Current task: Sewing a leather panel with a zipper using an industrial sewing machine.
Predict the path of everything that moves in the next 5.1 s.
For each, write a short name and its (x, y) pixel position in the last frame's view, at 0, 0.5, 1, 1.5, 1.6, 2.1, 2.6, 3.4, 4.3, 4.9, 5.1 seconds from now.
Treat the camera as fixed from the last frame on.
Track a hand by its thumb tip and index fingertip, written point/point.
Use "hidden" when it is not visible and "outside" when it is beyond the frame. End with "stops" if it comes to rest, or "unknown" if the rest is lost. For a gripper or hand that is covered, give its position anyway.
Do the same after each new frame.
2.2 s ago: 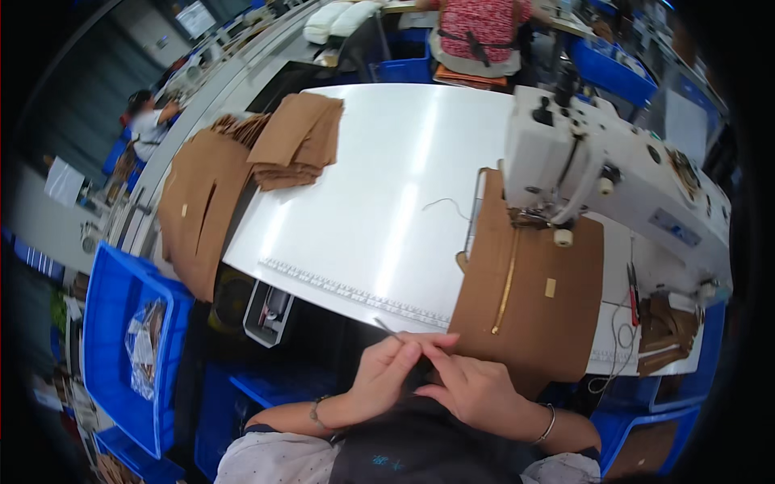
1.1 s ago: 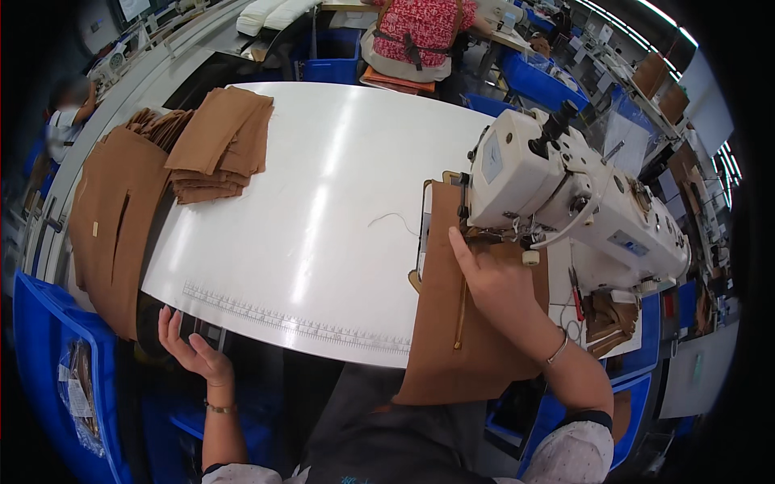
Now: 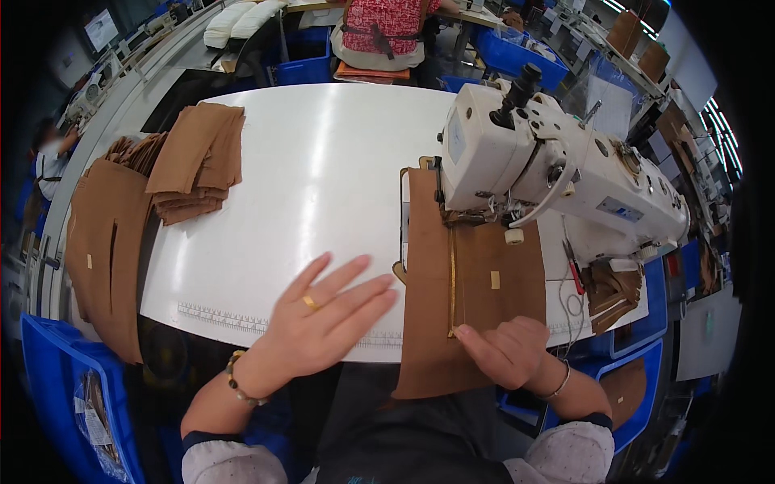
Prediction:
red-handled thread snips: (574, 267) (574, 267) hidden hidden hidden hidden hidden hidden (570, 270) (559, 302) (494, 300)
sewing thread: hidden (464, 249) (449, 226) (454, 227) (455, 227) (455, 227) (454, 228) (455, 228) (485, 266) (487, 265) (489, 276)
left hand: (363, 309)/(383, 295) (443, 273)/(439, 266) (435, 228)/(437, 229) (438, 227)/(437, 231) (440, 228)/(438, 233) (441, 228)/(440, 231) (440, 229)/(437, 232) (440, 229)/(438, 232) (474, 275)/(478, 271) (478, 271)/(484, 268) (480, 275)/(487, 271)
right hand: (474, 337)/(464, 326) (493, 270)/(496, 271) (473, 237)/(481, 239) (459, 234)/(461, 246) (460, 235)/(462, 249) (460, 235)/(461, 251) (458, 236)/(460, 255) (457, 237)/(461, 260) (572, 265)/(580, 266) (574, 280)/(554, 283) (506, 289)/(486, 289)

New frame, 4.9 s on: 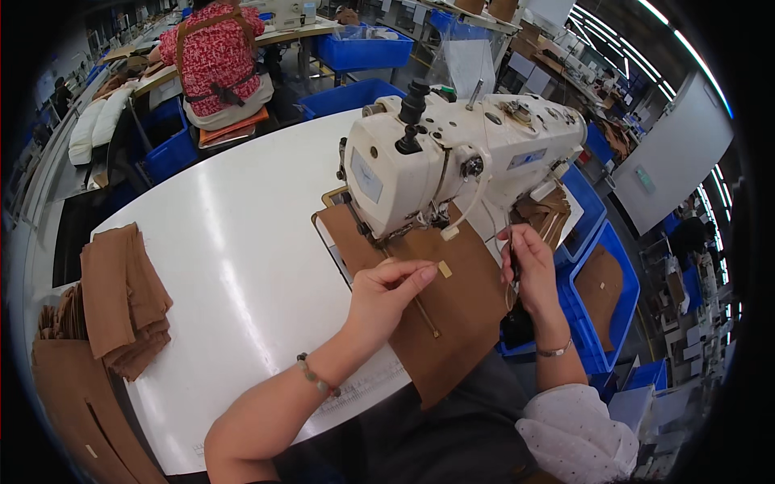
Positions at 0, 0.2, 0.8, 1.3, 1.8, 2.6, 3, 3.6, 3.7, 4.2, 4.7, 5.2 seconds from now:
red-handled thread snips: (513, 257) (462, 288) (444, 282) (469, 269) (492, 240) (499, 248) (498, 248) (506, 251) stops
sewing thread: (437, 263) (444, 270) (437, 271) (450, 273) (458, 331) (421, 317) (405, 310) (381, 246) (384, 244) (390, 243) stops
left hand: (433, 272)/(435, 265) (436, 274)/(440, 267) (431, 276)/(431, 267) (438, 280)/(438, 272) (443, 338)/(448, 328) (421, 375)/(422, 378) (400, 319)/(401, 313) (371, 256)/(373, 248) (371, 257)/(374, 250) (382, 254)/(379, 256) stops
right hand: (515, 231)/(498, 242) (464, 272)/(445, 280) (446, 272)/(431, 286) (466, 256)/(453, 266) (488, 245)/(497, 227) (491, 250)/(500, 230) (487, 242)/(494, 230) (399, 252)/(400, 256) (393, 250)/(399, 259) (397, 245)/(409, 263) (397, 246)/(404, 261) (397, 246)/(402, 258)

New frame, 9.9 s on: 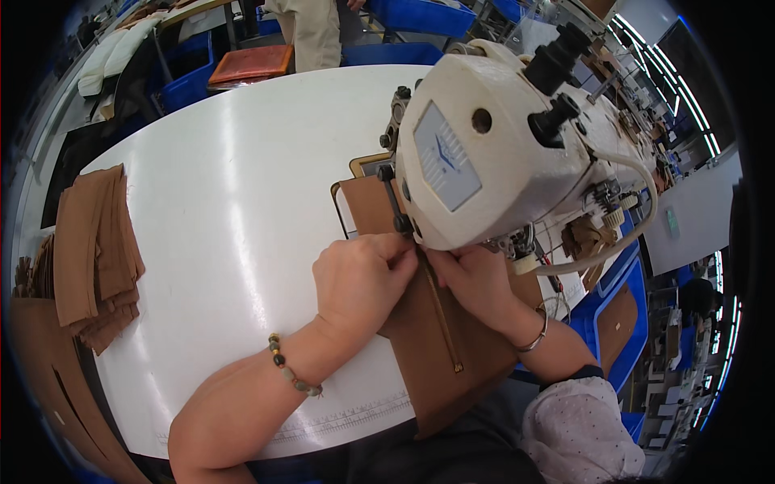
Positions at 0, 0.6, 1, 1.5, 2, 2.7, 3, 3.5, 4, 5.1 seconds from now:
sewing thread: (417, 243) (415, 244) (416, 242) (415, 244) (466, 377) (457, 377) hidden hidden hidden hidden
left hand: (406, 251)/(398, 257) (407, 251)/(403, 249) (407, 251)/(401, 252) (401, 256)/(396, 251) (398, 300)/(415, 280) (390, 305)/(405, 262) (395, 302)/(405, 260) (406, 309)/(412, 267) (424, 315)/(425, 275) (425, 311)/(425, 271)
right hand: (423, 249)/(432, 266) (423, 261)/(425, 261) (419, 255)/(433, 270) (433, 261)/(436, 249) (485, 387)/(484, 380) (479, 393)/(474, 384) (456, 259)/(450, 253) (570, 229)/(552, 259) (662, 117)/(657, 114) (651, 166)/(650, 158)

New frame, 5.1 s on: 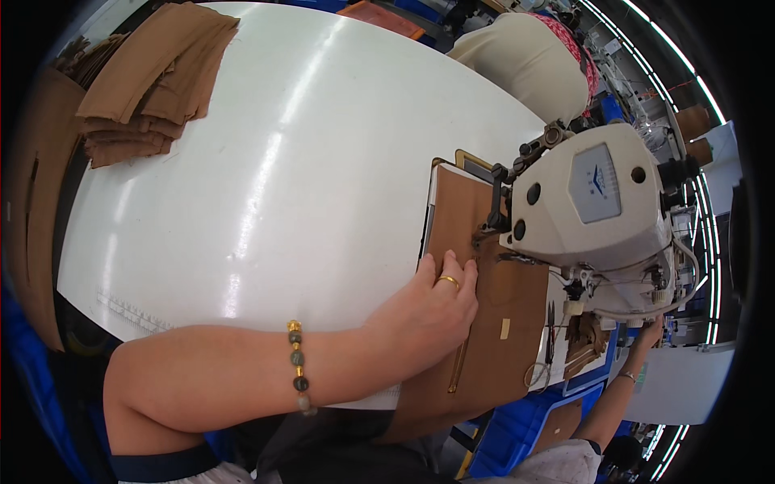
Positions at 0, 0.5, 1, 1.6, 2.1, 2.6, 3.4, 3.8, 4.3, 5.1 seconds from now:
red-handled thread snips: (550, 338) (550, 338) (550, 338) (550, 338) (550, 338) (550, 338) (554, 324) (563, 325) (482, 265) (481, 260)
left hand: (444, 315)/(463, 280) (445, 314)/(462, 281) (447, 314)/(464, 280) (451, 317)/(465, 283) (452, 314)/(468, 280) (429, 308)/(457, 277) (448, 257)/(421, 222) (424, 239)/(404, 234) (422, 280)/(416, 246) (411, 256)/(407, 233)
right hand: (658, 313)/(660, 306) (668, 300)/(664, 295) (659, 312)/(656, 303) (654, 312)/(654, 302) (667, 308)/(663, 299) (660, 304)/(654, 293) (537, 336)/(546, 336) (544, 336)/(553, 342) (478, 286)/(476, 287) (481, 271)/(478, 272)

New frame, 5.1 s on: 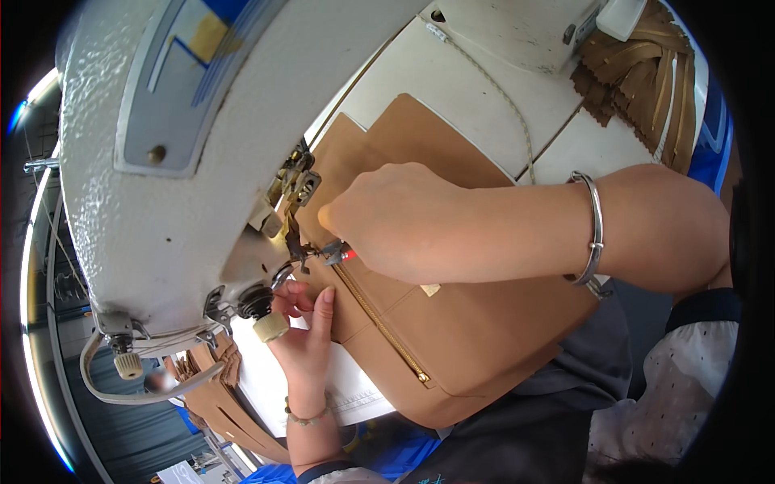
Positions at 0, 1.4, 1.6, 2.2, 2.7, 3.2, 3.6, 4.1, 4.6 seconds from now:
red-handled thread snips: (339, 253) (503, 115) (528, 112) stops
left hand: (330, 289)/(307, 287) (315, 269)/(303, 280) (378, 303)/(348, 279) (390, 303)/(344, 262) (399, 320)/(348, 267) (386, 310)/(350, 267) (393, 308)/(352, 265) stops
right hand: (375, 237)/(380, 235) (509, 168)/(496, 139) (429, 283)/(405, 262) (398, 259)/(357, 241) (418, 306)/(370, 250) (411, 313)/(354, 256) (417, 306)/(364, 253) (423, 304)/(366, 252) (415, 306)/(359, 252)

